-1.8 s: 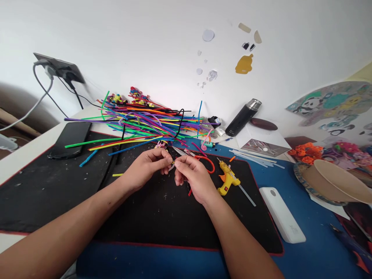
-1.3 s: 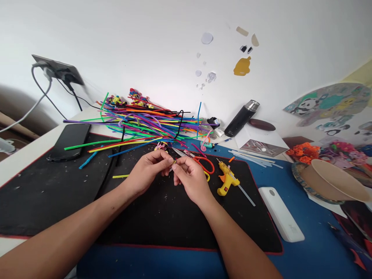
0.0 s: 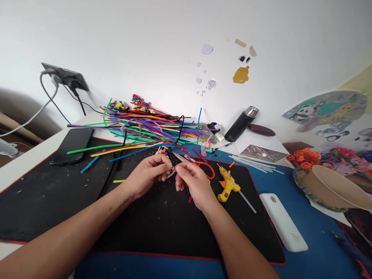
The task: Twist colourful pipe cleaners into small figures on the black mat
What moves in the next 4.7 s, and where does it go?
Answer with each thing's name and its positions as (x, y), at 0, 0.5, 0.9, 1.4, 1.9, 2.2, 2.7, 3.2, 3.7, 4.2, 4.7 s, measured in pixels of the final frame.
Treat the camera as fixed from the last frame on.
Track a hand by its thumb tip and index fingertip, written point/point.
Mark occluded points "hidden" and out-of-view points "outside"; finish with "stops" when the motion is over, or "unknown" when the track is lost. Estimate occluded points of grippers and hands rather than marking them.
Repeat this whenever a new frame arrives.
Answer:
left hand: (174, 164)/(169, 168) (176, 167)/(171, 171) (175, 167)/(171, 171) (176, 167)/(171, 172) (178, 167)/(173, 172) (178, 166)/(174, 173) (179, 166)/(174, 175) (180, 171)/(176, 173) (179, 168)/(174, 171) stops

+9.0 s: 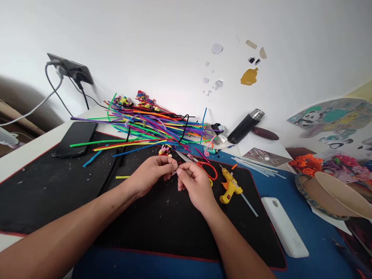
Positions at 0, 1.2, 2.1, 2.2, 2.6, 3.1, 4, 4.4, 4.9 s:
left hand: (183, 166)/(177, 170) (182, 164)/(177, 171) (182, 165)/(177, 170) (182, 164)/(176, 170) (176, 154)/(171, 161) (179, 158)/(174, 164) (182, 165)/(178, 169) (180, 161)/(176, 169) (182, 165)/(177, 170)
right hand: (177, 168)/(178, 173) (179, 168)/(179, 173) (178, 167)/(179, 172) (179, 166)/(179, 171) (178, 169)/(179, 174) (176, 183)/(174, 187) (180, 167)/(179, 172) stops

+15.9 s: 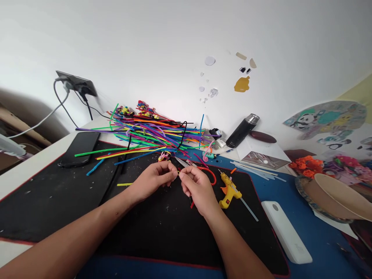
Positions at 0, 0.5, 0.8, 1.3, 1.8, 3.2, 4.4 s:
right hand: (179, 171)/(181, 177) (181, 172)/(182, 176) (179, 173)/(181, 177) (179, 171)/(180, 176) (179, 172)/(181, 178) (178, 172)/(181, 178) (171, 186)/(169, 185)

